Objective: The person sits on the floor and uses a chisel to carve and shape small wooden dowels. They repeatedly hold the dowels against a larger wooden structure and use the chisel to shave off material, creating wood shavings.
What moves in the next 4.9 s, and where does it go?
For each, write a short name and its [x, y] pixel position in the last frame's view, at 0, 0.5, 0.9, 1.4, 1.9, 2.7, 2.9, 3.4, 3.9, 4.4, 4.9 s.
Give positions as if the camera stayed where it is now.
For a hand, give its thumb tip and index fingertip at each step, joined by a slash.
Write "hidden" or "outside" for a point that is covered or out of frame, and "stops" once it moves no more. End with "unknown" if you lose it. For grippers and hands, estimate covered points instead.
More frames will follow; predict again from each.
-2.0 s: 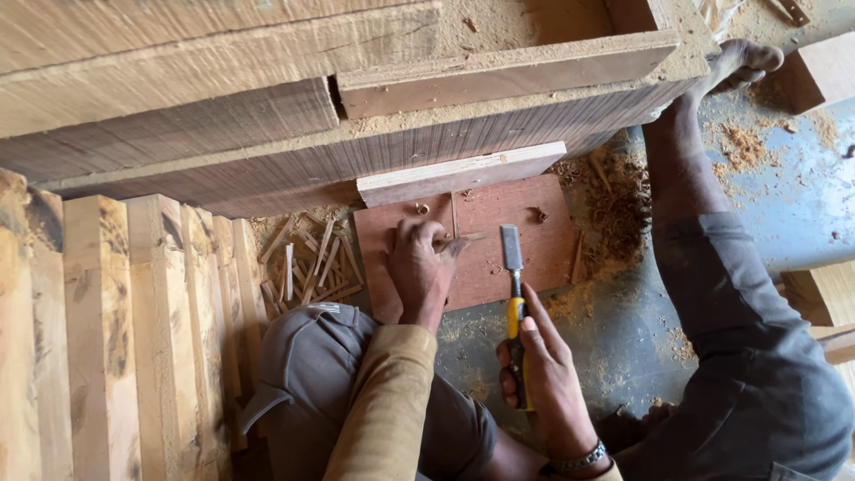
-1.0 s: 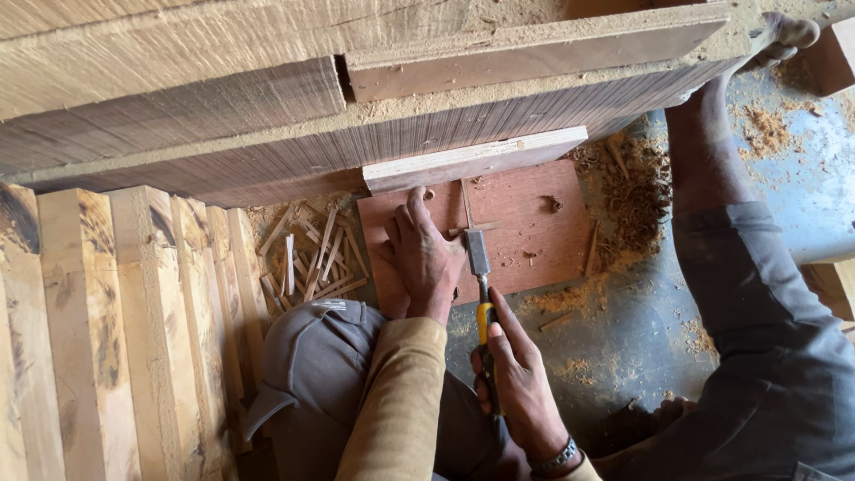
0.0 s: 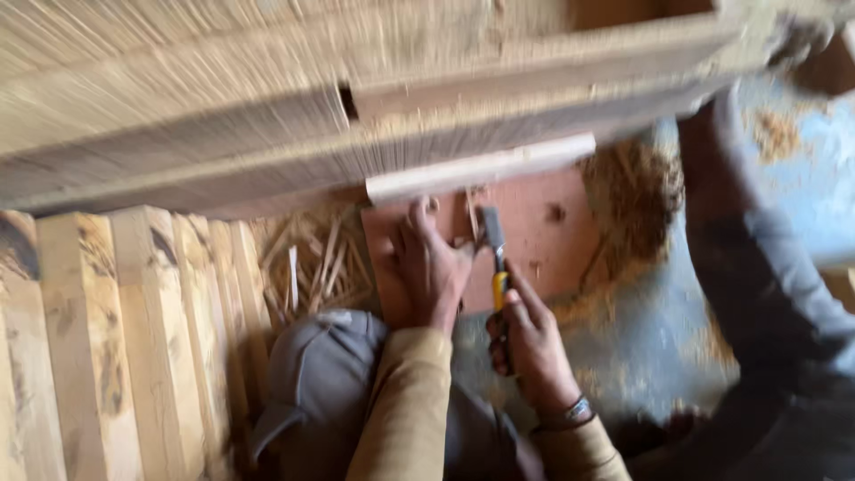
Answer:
chisel with yellow and black handle: [501, 285] [498, 329] [490, 320] [490, 310] [490, 316] [490, 321] [483, 296] [479, 302] [479, 271] [534, 298] [500, 341]
small thin wooden dowel: [472, 214] [468, 224] [467, 221] [468, 221] [465, 223] [465, 220] [464, 223] [456, 219] [462, 222] [456, 223] [464, 225]
left hand: [486, 248]/[424, 205] [450, 253]/[424, 207] [445, 249]/[421, 205] [440, 252]/[419, 205] [440, 249]/[419, 206] [441, 251]/[419, 205] [440, 252]/[419, 207] [446, 247]/[415, 203] [472, 242]/[421, 207] [459, 243]/[448, 238] [455, 257]/[435, 230]
right hand: [512, 294]/[507, 264] [506, 336]/[501, 306] [501, 331]/[495, 299] [498, 318]/[493, 286] [501, 325]/[493, 293] [499, 328]/[494, 295] [491, 302]/[487, 273] [487, 306]/[483, 274] [487, 277]/[484, 248] [550, 309]/[542, 274] [510, 348]/[504, 314]

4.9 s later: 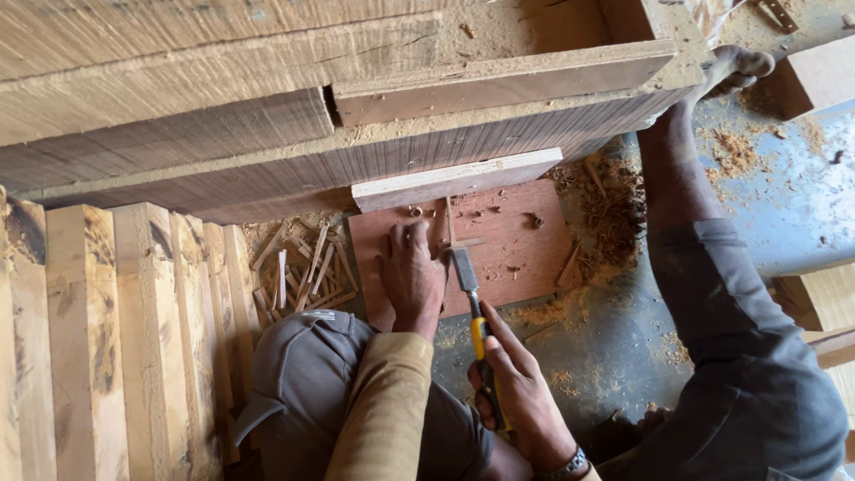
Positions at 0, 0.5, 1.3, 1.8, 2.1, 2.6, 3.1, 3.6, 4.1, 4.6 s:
chisel with yellow and black handle: [480, 330] [474, 328] [473, 323] [472, 316] [472, 316] [469, 302] [469, 297] [468, 296] [469, 291] [467, 284]
left hand: [442, 252]/[423, 226] [439, 248]/[419, 213] [437, 243]/[415, 207] [445, 240]/[418, 210] [450, 242]/[419, 210] [447, 239]/[407, 204] [431, 241]/[412, 201] [442, 235]/[410, 201] [436, 234]/[412, 200] [446, 230]/[409, 197]
right hand: [488, 336]/[484, 306] [479, 332]/[480, 304] [479, 328]/[480, 301] [477, 321]/[477, 291] [478, 322]/[478, 289] [476, 306]/[473, 274] [477, 302]/[472, 273] [474, 300]/[468, 270] [477, 295]/[473, 263] [473, 291]/[471, 262]

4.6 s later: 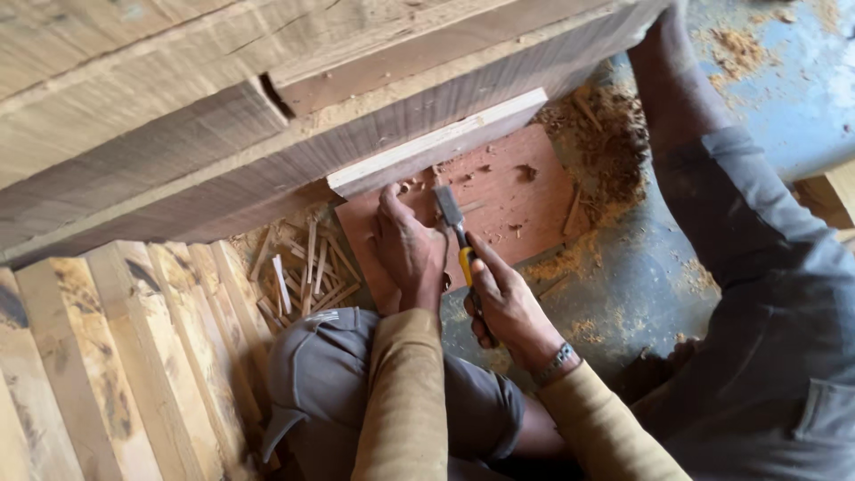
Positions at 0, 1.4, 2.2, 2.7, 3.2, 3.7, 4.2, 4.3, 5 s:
chisel with yellow and black handle: [468, 261] [466, 258] [500, 236] [521, 264] [503, 273] [474, 284] [458, 258] [457, 248] [513, 242]
left hand: [438, 210]/[394, 183] [449, 215]/[392, 185] [458, 221]/[387, 186] [435, 208]/[421, 205] [452, 220]/[413, 204] [445, 221]/[394, 189] [440, 225]/[390, 188] [441, 222]/[390, 187] [439, 212]/[422, 214]
right hand: [474, 266]/[468, 238] [471, 260]/[464, 232] [512, 237]/[500, 207] [528, 276]/[528, 239] [507, 295]/[506, 246] [479, 295]/[475, 260] [461, 268]/[457, 233] [459, 256]/[456, 224] [518, 253]/[517, 216]

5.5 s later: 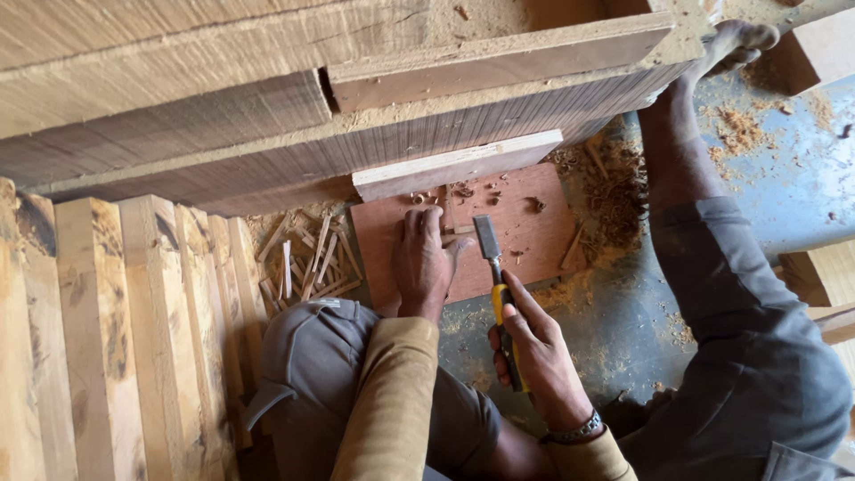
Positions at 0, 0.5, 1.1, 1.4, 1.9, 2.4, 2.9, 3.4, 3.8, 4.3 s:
chisel with yellow and black handle: [501, 298] [479, 305] [465, 255] [469, 254] [553, 299] [543, 290] [531, 291] [523, 291] [519, 292] [511, 293]
left hand: [473, 243]/[437, 213] [454, 234]/[423, 196] [454, 237]/[418, 192] [453, 231]/[421, 194] [421, 203]/[418, 194] [448, 200]/[443, 197] [450, 198]/[444, 187] [447, 194]/[442, 194] [441, 189]/[437, 195] [460, 251]/[438, 236]
right hand: [508, 309]/[505, 275] [483, 314]/[483, 281] [468, 262]/[467, 235] [473, 258]/[469, 232] [558, 308]/[561, 271] [547, 298]/[546, 265] [535, 298]/[534, 266] [527, 300]/[529, 267] [522, 301]/[524, 268] [512, 303]/[513, 267]

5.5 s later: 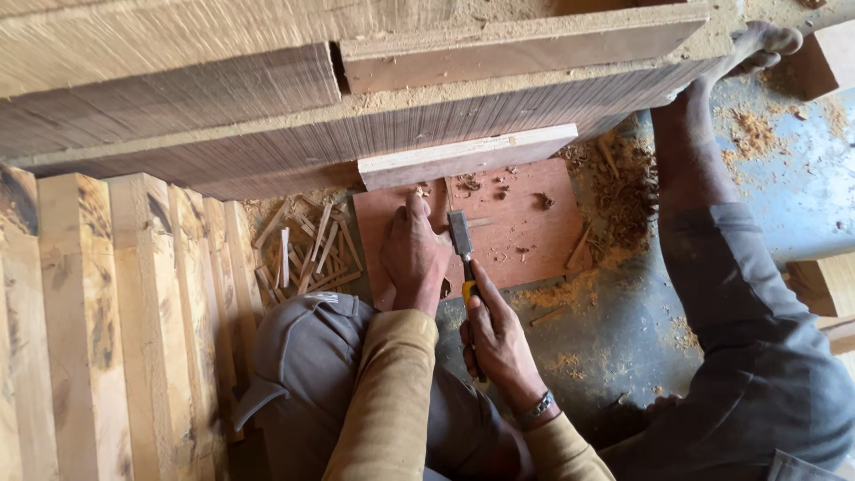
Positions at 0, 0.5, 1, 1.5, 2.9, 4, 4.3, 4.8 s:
chisel with yellow and black handle: [470, 293] [465, 287] [461, 286] [459, 277] [477, 295] [466, 291] [464, 286] [463, 253]
left hand: [449, 226]/[422, 208] [440, 223]/[418, 199] [446, 221]/[419, 202] [450, 227]/[416, 201] [445, 227]/[425, 214] [456, 222]/[415, 197] stops
right hand: [471, 299]/[473, 261] [470, 296]/[468, 260] [464, 290]/[462, 256] [467, 277]/[462, 246] [479, 306]/[477, 265] [467, 292]/[470, 257] [467, 290]/[469, 253] [468, 255]/[461, 227]

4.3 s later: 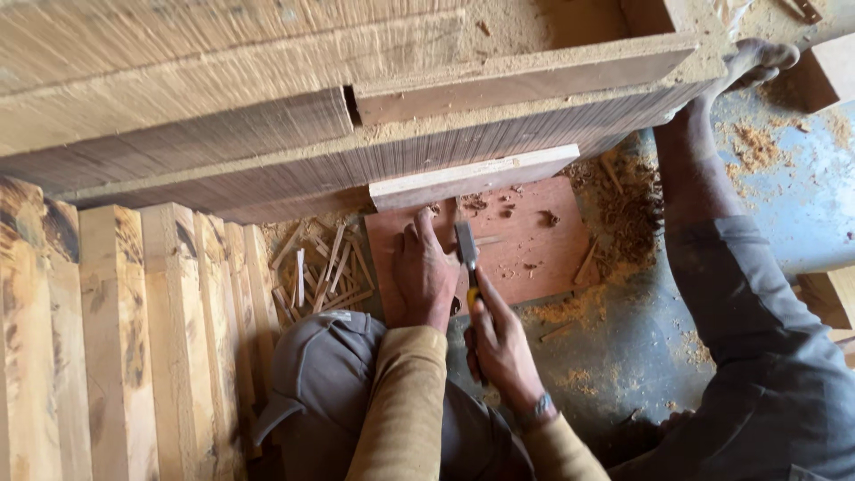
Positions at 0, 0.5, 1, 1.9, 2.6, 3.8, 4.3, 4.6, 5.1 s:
chisel with yellow and black handle: [474, 299] [473, 267] [521, 279] [481, 314] [471, 280] [497, 305] [475, 296] [474, 293] [473, 288]
left hand: [465, 239]/[427, 209] [466, 242]/[428, 208] [467, 238]/[448, 244] [445, 251]/[434, 235] [450, 250]/[431, 232] [464, 240]/[445, 248] [461, 242]/[436, 238] [464, 239]/[430, 230] [456, 233]/[428, 218]
right hand: [477, 303]/[478, 267] [477, 269]/[471, 242] [526, 281]/[529, 247] [484, 319]/[481, 285] [473, 282]/[470, 249] [503, 309]/[498, 274] [473, 299]/[477, 263] [475, 295]/[474, 261] [473, 291]/[472, 257]

